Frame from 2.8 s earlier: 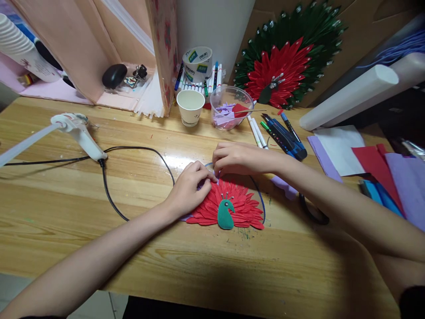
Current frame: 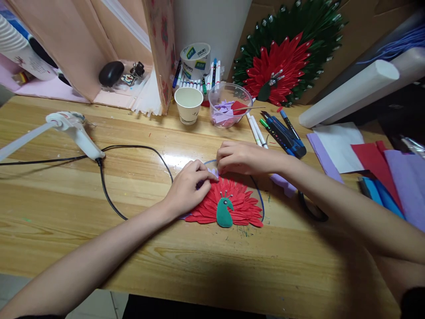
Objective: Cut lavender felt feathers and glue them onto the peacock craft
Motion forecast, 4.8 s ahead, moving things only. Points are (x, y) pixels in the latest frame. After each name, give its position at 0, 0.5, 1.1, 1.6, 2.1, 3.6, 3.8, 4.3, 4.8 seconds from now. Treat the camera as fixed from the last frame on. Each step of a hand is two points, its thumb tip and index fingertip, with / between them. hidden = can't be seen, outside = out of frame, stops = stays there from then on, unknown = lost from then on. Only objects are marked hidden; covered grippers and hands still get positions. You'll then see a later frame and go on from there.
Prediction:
left hand: (208, 180)/(219, 182) (208, 179)/(219, 181) (208, 180)/(218, 178) (210, 183)/(216, 178) (208, 177)/(213, 176) (209, 182)/(217, 178) (212, 182)/(217, 178) (209, 180)/(215, 177) (207, 178)/(212, 176)

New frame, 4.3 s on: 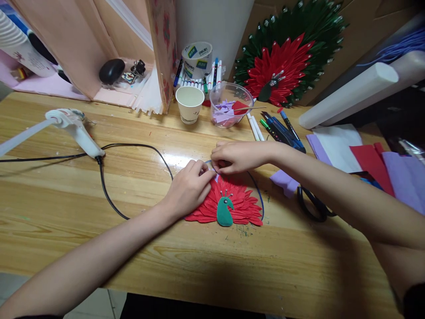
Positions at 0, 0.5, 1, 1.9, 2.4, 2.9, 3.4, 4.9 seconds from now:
red and lavender felt peacock craft: (222, 198) (222, 198) (222, 198) (222, 198) (222, 198) (239, 215) (275, 168) (213, 156)
black scissors: (308, 198) (308, 198) (308, 198) (308, 198) (308, 198) (308, 198) (308, 198) (325, 193)
left hand: (209, 180)/(215, 176) (207, 178)/(212, 175) (207, 178)/(212, 174) (204, 175)/(208, 169) (185, 189)/(183, 178) (215, 174)/(210, 181) (233, 136)/(234, 146) (185, 132)/(182, 139)
right hand: (220, 171)/(220, 173) (216, 170)/(218, 172) (217, 166)/(217, 168) (241, 160)/(238, 162) (272, 194)/(262, 186) (282, 201)/(272, 196) (320, 180)/(306, 176) (313, 190)/(315, 187)

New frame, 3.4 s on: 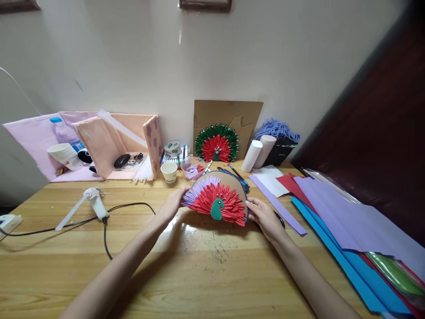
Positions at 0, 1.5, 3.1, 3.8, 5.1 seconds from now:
red and lavender felt peacock craft: (216, 198) (187, 201) (185, 196) stops
black scissors: (278, 215) (257, 211) (262, 201) (246, 216) (245, 215)
notched lavender felt scrap: (231, 208) (231, 208) (239, 200) (222, 179) (224, 184)
left hand: (189, 185)/(196, 191) (169, 188)/(168, 194) (245, 193)/(239, 196) (226, 174)/(220, 177) (229, 179)/(223, 181)
right hand: (243, 201)/(243, 202) (260, 213)/(262, 211) (248, 200)/(255, 200) (258, 206)/(232, 219) (258, 207)/(234, 221)

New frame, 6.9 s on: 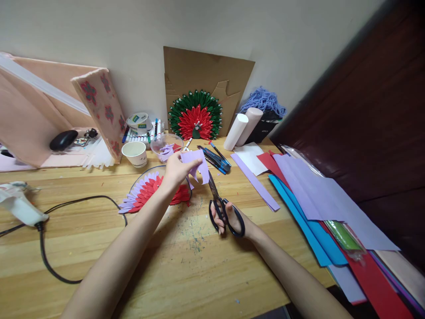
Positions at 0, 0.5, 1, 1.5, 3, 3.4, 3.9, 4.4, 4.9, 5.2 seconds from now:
notched lavender felt scrap: (197, 164) (200, 167) (197, 166) (202, 168) (216, 168) (221, 168) (225, 178) (217, 175) (218, 179) (217, 180)
left hand: (205, 160)/(195, 157) (208, 164)/(197, 158) (205, 162)/(196, 161) (209, 165)/(200, 162) (202, 150)/(199, 167) (216, 165)/(213, 171) (219, 172)/(215, 176) (215, 170)/(214, 176) (218, 176)/(216, 179) (219, 175)/(216, 179)
right hand: (231, 204)/(213, 216) (227, 204)/(213, 214) (220, 207)/(215, 215) (229, 205)/(212, 217) (232, 202)/(217, 212) (231, 204)/(217, 211) (240, 201)/(215, 211) (230, 203)/(217, 211) (239, 203)/(217, 210) (230, 203)/(216, 210)

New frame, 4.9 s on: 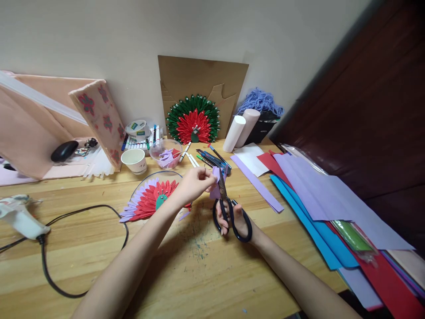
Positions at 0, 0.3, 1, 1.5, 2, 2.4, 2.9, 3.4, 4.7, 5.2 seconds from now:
black scissors: (226, 205) (226, 205) (227, 205) (228, 201) (245, 191) (249, 189) (239, 191) (229, 199) (228, 203) (226, 205)
notched lavender felt scrap: (217, 183) (217, 184) (217, 186) (224, 174) stops
small lavender felt feather: hidden hidden hidden (214, 169) (223, 189) (229, 185) (219, 181) (219, 175) (217, 173) (211, 168)
left hand: (218, 180)/(216, 183) (218, 179)/(215, 183) (219, 181)/(219, 185) (215, 175)/(214, 178) (223, 195)/(224, 194) (236, 190)/(230, 191) (222, 183)/(220, 182) (222, 178)/(221, 181) (220, 172)/(216, 174) (214, 167)/(211, 170)
right hand: (240, 207)/(218, 215) (231, 207)/(218, 214) (236, 208)/(218, 214) (228, 202)/(220, 210) (228, 191)/(229, 192) (234, 188)/(233, 189) (252, 191)/(227, 200) (242, 199)/(220, 211) (232, 206)/(221, 211) (227, 210)/(220, 214)

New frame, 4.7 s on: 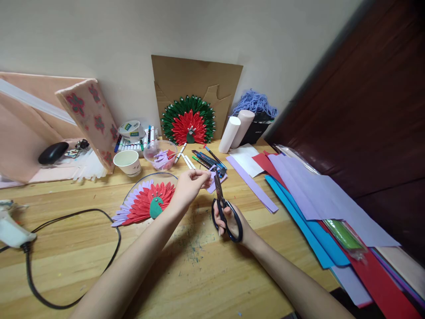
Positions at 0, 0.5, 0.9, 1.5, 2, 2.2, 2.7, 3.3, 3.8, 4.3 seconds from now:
black scissors: (222, 205) (220, 207) (229, 195) (233, 203) stops
small lavender felt feather: (212, 175) (206, 169) (204, 171) (225, 186) (228, 187) (229, 187) (231, 187) stops
left hand: (214, 174)/(210, 176) (209, 169)/(206, 172) (209, 171)/(207, 171) (228, 189)/(227, 185) (230, 189)/(228, 185) (230, 187)/(228, 184) (232, 189)/(232, 187) (233, 190)/(235, 188) (233, 189)/(233, 187) (232, 188)/(231, 185)
right hand: (226, 208)/(216, 213) (221, 213)/(215, 216) (220, 200)/(229, 204) (228, 193)/(226, 189) (232, 191)/(231, 188) (230, 191)/(230, 186) (232, 190)/(233, 188) (234, 191)/(237, 190) (235, 191)/(233, 188) (237, 190)/(237, 185)

